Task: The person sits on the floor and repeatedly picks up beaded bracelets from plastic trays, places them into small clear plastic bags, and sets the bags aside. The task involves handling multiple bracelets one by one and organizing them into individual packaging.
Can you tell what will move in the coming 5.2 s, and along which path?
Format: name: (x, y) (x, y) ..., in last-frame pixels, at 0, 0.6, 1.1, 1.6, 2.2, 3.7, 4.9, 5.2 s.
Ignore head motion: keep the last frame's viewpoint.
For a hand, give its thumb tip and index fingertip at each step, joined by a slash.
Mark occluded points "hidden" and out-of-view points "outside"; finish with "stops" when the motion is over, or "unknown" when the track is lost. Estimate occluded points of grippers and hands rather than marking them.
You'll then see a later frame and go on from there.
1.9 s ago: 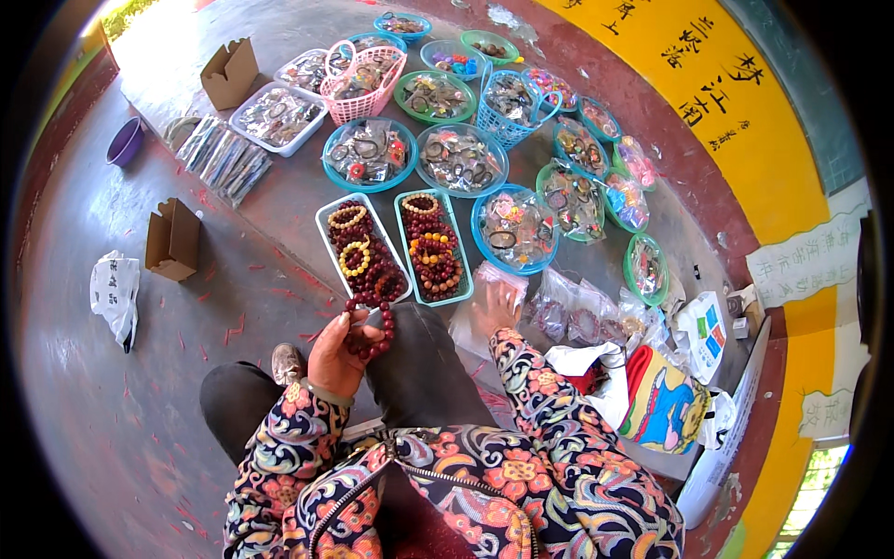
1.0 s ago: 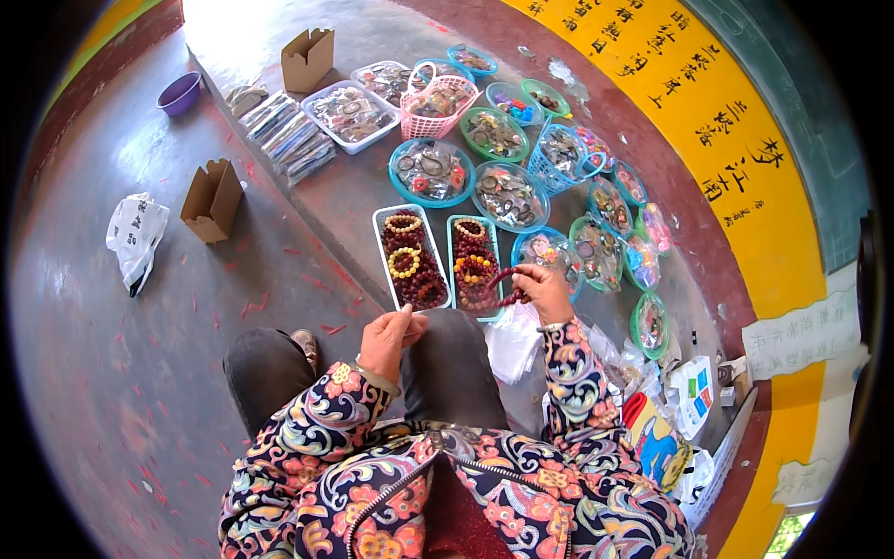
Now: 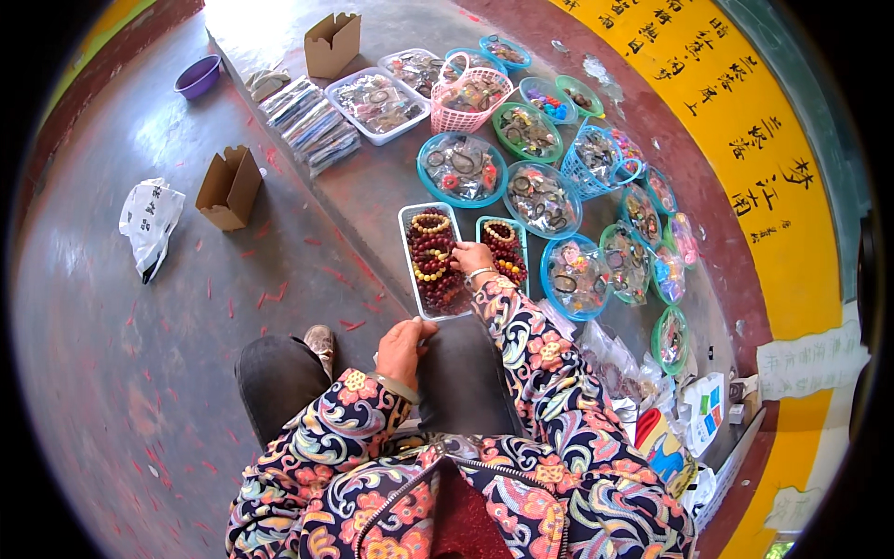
dark red bead bracelet: hidden hidden (607, 379) (604, 377) (609, 357) (495, 344) (488, 342) (493, 348)
clear zip bag: hidden hidden (617, 372) (612, 371) (608, 345) (487, 334) (480, 334) (486, 340)
left hand: (419, 318)/(431, 324) (430, 316)/(439, 322) (486, 382)/(503, 356) (483, 379)/(499, 355) (498, 370)/(506, 334) (455, 325)/(484, 322) (450, 318)/(489, 319) (456, 325)/(493, 328)
right hand: (458, 248)/(459, 243) (503, 337)/(487, 327) (596, 382)/(600, 376) (604, 380)/(608, 378) (627, 351)/(621, 342) (545, 319)/(531, 323) (558, 320)/(525, 313) (537, 315)/(525, 315)

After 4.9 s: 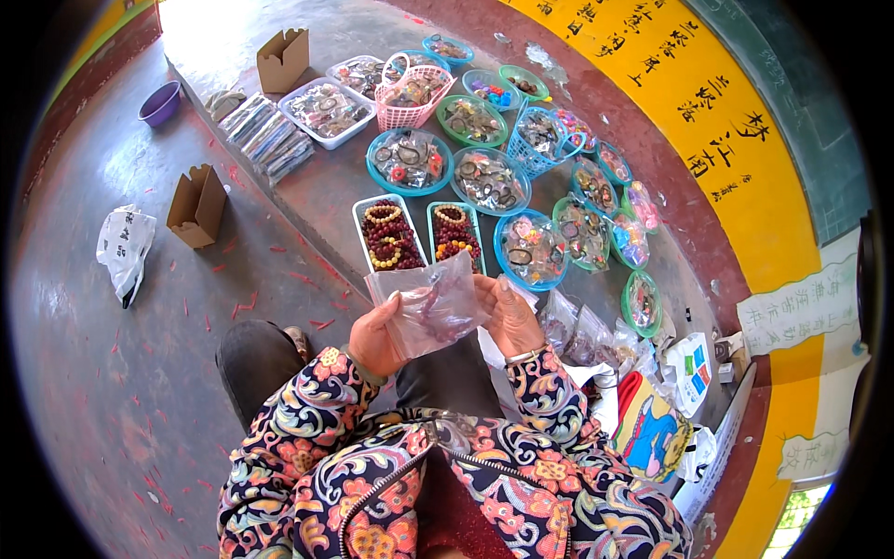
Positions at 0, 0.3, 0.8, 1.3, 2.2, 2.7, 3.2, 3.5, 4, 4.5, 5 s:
dark red bead bracelet: (439, 312) (445, 317) (424, 318) (418, 318) (394, 314) (417, 316) (417, 299) (415, 302) (425, 300) (384, 282) (398, 286)
clear zip bag: (429, 305) (437, 311) (428, 309) (432, 301) (441, 293) (453, 306) (478, 301) (467, 309) (470, 314) (503, 302) (496, 325)
left hand: (397, 292)/(436, 290) (404, 298)/(442, 298) (404, 295)/(442, 292) (400, 303)/(446, 296) (399, 294)/(423, 288) (420, 304)/(427, 300) (405, 292)/(414, 289) (397, 288)/(405, 289) (406, 290)/(414, 287) (352, 266)/(364, 263) (359, 275)/(371, 272)
right hand: (505, 280)/(473, 282) (485, 281)/(474, 284) (467, 280)/(470, 273) (479, 254)/(480, 254) (478, 249)/(480, 248) (475, 282)/(471, 246) (516, 278)/(510, 279) (526, 295)/(516, 297) (484, 288)/(480, 285) (529, 297)/(524, 298) (522, 330)/(518, 331)

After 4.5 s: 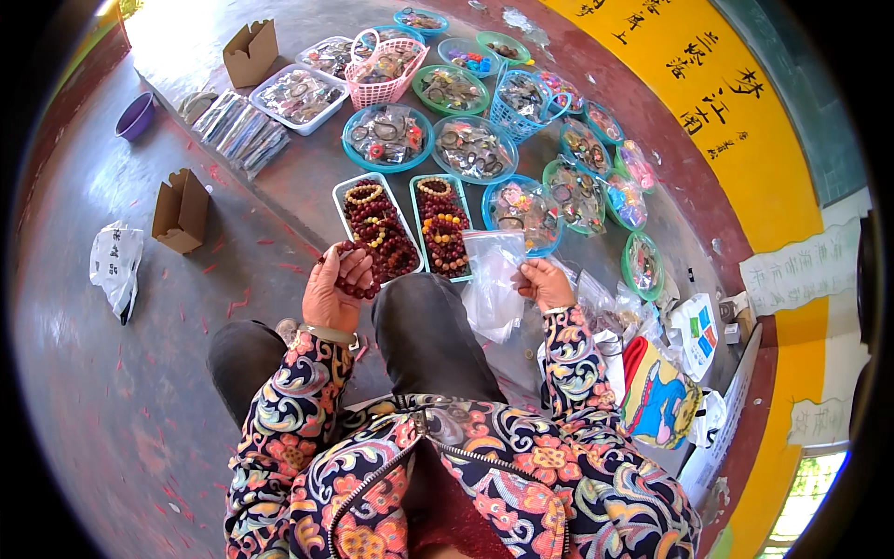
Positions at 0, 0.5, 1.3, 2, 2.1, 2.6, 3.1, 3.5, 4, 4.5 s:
dark red bead bracelet: (351, 270) (372, 270) (421, 296) (448, 247) (448, 248) (465, 249) hidden hidden hidden hidden
clear zip bag: (494, 274) (492, 298) (498, 294) stops
dark red bead bracelet: hidden hidden hidden hidden hidden hidden hidden (606, 328) (607, 327) (597, 285)
clear zip bag: hidden hidden hidden hidden hidden hidden hidden (616, 321) (615, 320) (593, 281)
left hand: (329, 253)/(342, 249) (338, 261)/(350, 257) (389, 292)/(405, 283) (424, 324)/(428, 341) (425, 322)/(429, 341) (419, 318)/(424, 340) (416, 311)/(423, 336) (419, 312)/(425, 336) (416, 313)/(424, 337) (422, 303)/(435, 316)
right hand: (522, 267)/(517, 268) (519, 301)/(516, 302) (436, 306)/(431, 280) (458, 249)/(457, 246) (460, 246)/(459, 244) (525, 280)/(525, 278) (626, 333)/(626, 334) (597, 328)/(604, 325) (608, 322)/(605, 322) (628, 275)/(621, 272)

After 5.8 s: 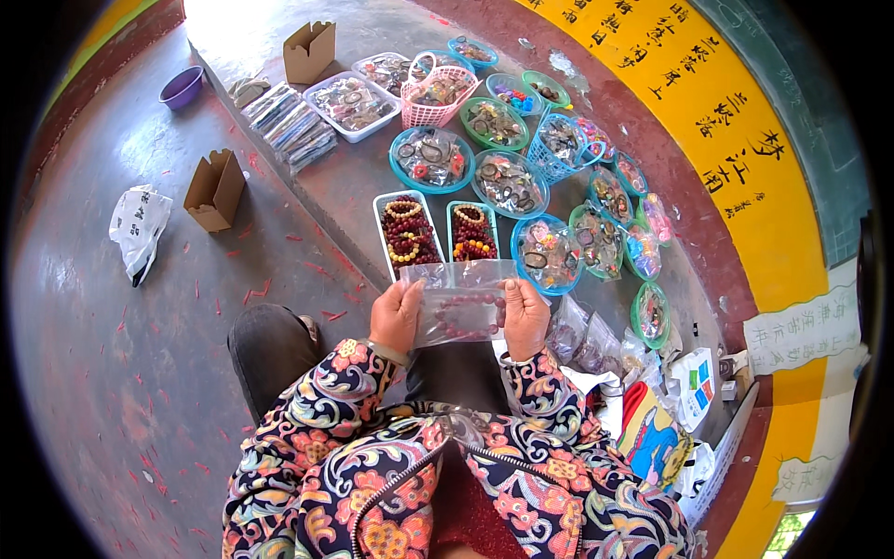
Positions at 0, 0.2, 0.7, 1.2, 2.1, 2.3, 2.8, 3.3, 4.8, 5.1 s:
dark red bead bracelet: (462, 312) (462, 315) (444, 305) (416, 298) (400, 297) (397, 298) (401, 299) (406, 303) (440, 255) (415, 256)
clear zip bag: (457, 300) (457, 305) (441, 299) (446, 283) (524, 320) (521, 321) (527, 312) stops
left hand: (417, 284)/(419, 303) (417, 285)/(416, 305) (389, 274)/(418, 279) (406, 282)/(422, 277) (395, 275)/(394, 282) (390, 280)/(394, 284) (391, 281)/(397, 284) (391, 283)/(396, 288) (378, 282)/(387, 281) (378, 287)/(386, 287)
right hand: (508, 284)/(500, 288) (505, 289)/(496, 294) (473, 284)/(472, 282) (488, 255)/(489, 254) (530, 345)/(527, 341) (521, 349)/(516, 347) (506, 363)/(495, 365) (472, 363)/(469, 354) (456, 254)/(452, 249) (429, 249)/(427, 246)

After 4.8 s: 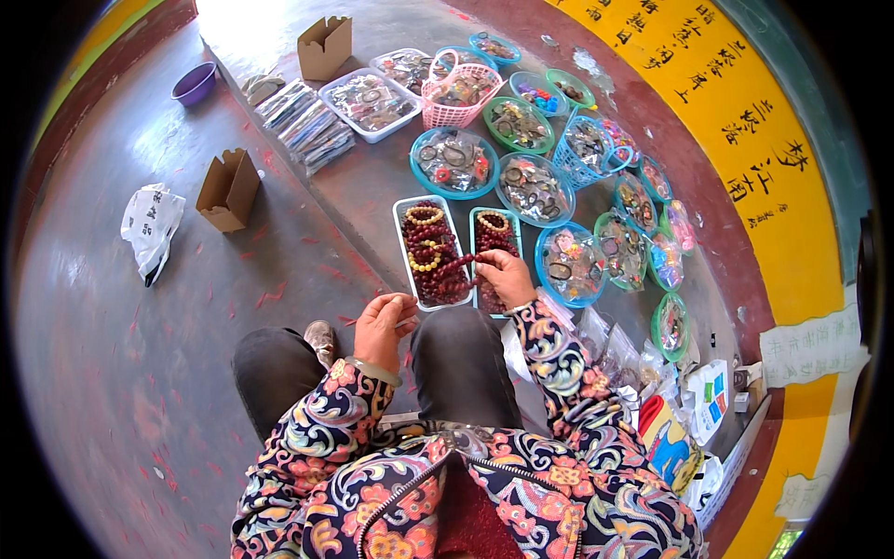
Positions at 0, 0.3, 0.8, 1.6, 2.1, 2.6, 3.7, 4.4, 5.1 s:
dark red bead bracelet: (462, 273) (435, 270) (443, 284) hidden hidden hidden hidden hidden hidden
dark red bead bracelet: hidden hidden hidden (608, 368) (608, 362) (585, 331) (488, 336) (488, 345) (455, 341)
clear zip bag: hidden hidden hidden (617, 357) (617, 355) (578, 324) (480, 328) (474, 327) (473, 321)
left hand: (397, 298)/(406, 297) (396, 303)/(405, 303) (403, 306)/(412, 307) (473, 373)/(492, 351) (474, 374)/(493, 351) (476, 343)/(479, 311) (444, 321)/(473, 317) (430, 315)/(474, 313) (433, 326)/(462, 314)
right hand: (478, 267)/(474, 260) (450, 258)/(448, 255) (475, 277)/(469, 279) (574, 365)/(582, 355) (601, 349)/(605, 349) (603, 325)/(596, 314) (536, 300)/(528, 310) (525, 304)/(523, 301) (510, 295)/(513, 283)

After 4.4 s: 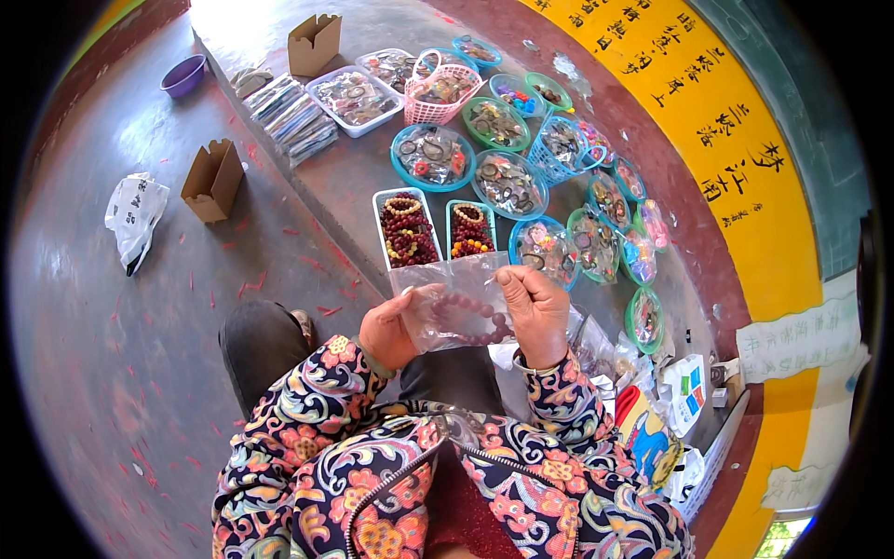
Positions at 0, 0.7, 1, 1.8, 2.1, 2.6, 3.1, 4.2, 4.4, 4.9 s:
dark red bead bracelet: (467, 317) (435, 312) (417, 301) (426, 306) (398, 283) (408, 288) (409, 293) (405, 301) (405, 302) (411, 298)
clear zip bag: (453, 300) (452, 293) (463, 288) (482, 321) (511, 297) (507, 326) stops
left hand: (411, 289)/(452, 288) (413, 300)/(441, 290) (414, 291)/(429, 280) (440, 312)/(443, 307) (396, 272)/(406, 272) (398, 277)/(409, 281) (400, 281)/(410, 286) (397, 286)/(408, 292) (397, 287)/(408, 293) (404, 283)/(415, 289)
right hand: (502, 276)/(500, 275) (488, 263)/(491, 252) (507, 259)/(508, 259) (496, 303)/(493, 297) (546, 294)/(541, 295) (530, 334)/(528, 334) (511, 328)/(529, 313) (484, 322)/(501, 305) (485, 322)/(502, 305) (507, 312)/(511, 303)

